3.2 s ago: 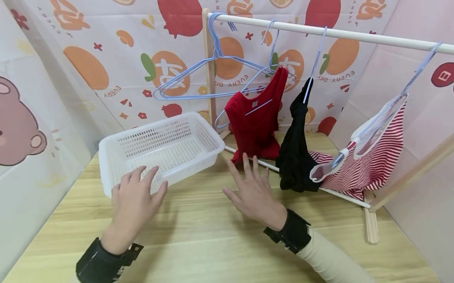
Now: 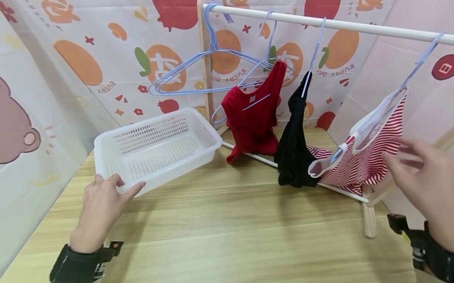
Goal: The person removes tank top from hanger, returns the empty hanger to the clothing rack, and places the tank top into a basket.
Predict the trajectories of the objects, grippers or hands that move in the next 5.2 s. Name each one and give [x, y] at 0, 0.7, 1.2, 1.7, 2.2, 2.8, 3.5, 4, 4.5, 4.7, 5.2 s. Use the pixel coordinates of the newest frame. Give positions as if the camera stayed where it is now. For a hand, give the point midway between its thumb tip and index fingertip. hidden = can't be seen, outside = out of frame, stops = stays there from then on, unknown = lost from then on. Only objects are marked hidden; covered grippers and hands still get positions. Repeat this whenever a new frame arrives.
red and white striped tank top: [367, 156] [367, 156] [367, 156] [365, 158] [361, 158] [359, 154] [356, 148] [351, 155] [348, 162] [341, 166] [317, 183]
light blue wire hanger: [382, 113] [382, 113] [381, 113] [381, 115] [379, 113] [382, 105] [385, 98] [376, 112] [364, 130] [357, 134] [326, 141]
right hand: [379, 146] [392, 103] [388, 86] [392, 79] [395, 78] [399, 65] [401, 59] [383, 78] [373, 96] [365, 99] [337, 107]

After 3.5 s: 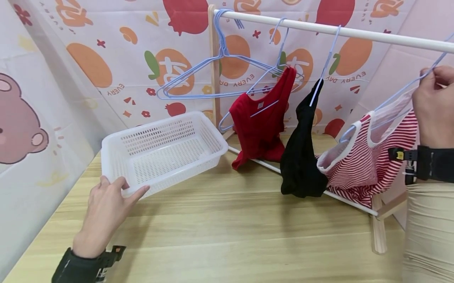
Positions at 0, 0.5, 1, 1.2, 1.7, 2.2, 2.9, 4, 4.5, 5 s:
red and white striped tank top: [369, 160] [363, 166] [360, 174] [353, 178] [328, 196] [313, 202] [304, 210] [301, 212] stops
light blue wire hanger: [401, 108] [390, 122] [378, 141] [370, 146] [339, 153] [319, 157] [304, 168] [301, 172] [296, 175] [294, 174]
left hand: [123, 190] [123, 191] [123, 191] [123, 190] [123, 191] [123, 191] [123, 191] [149, 179] [207, 182] [222, 185]
right hand: [418, 68] [398, 87] [387, 105] [380, 109] [351, 118] [326, 125] [307, 145] [299, 152] [294, 154] [292, 153]

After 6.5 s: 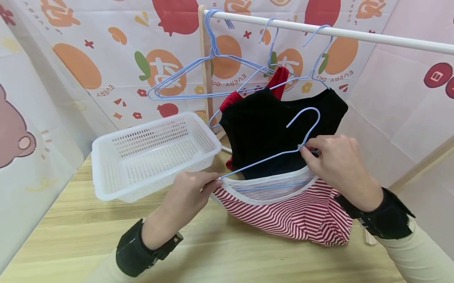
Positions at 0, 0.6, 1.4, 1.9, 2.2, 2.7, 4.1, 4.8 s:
light blue wire hanger: [292, 168] [296, 167] [298, 160] [281, 161] [274, 161] [262, 161] [246, 145] [259, 140]
right hand: [292, 149] [297, 151] [304, 145] [286, 145] [281, 145] [271, 145] [269, 128] [281, 119]

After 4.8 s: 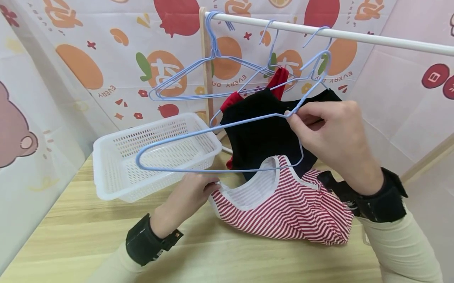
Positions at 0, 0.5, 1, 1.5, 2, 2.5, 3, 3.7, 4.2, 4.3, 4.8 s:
light blue wire hanger: [259, 139] [278, 142] [296, 146] [310, 147] [325, 142] [342, 141] [351, 135] [364, 123] [374, 116] [378, 113] [389, 104]
left hand: [206, 187] [206, 189] [202, 194] [194, 192] [170, 191] [137, 188] [106, 181] [107, 194] stops
right hand: [280, 119] [295, 123] [309, 127] [320, 128] [333, 125] [347, 122] [357, 116] [372, 104] [385, 94] [389, 91] [400, 81]

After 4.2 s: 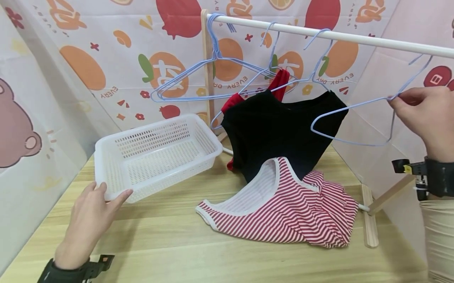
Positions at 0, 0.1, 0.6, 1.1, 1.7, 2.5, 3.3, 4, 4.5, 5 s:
light blue wire hanger: [375, 117] [378, 115] [391, 105] [398, 102] [392, 120] [400, 124] [385, 124] stops
right hand: [385, 95] [389, 93] [401, 83] [408, 80] [401, 95] [402, 100] [363, 143] [319, 168] [302, 179] [288, 193]

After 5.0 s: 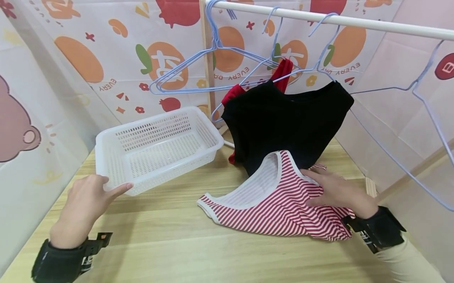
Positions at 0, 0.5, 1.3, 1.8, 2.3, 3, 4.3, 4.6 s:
right hand: [291, 188] [288, 203] [284, 210] [285, 211] [287, 214] [289, 217] [292, 215] [288, 208]

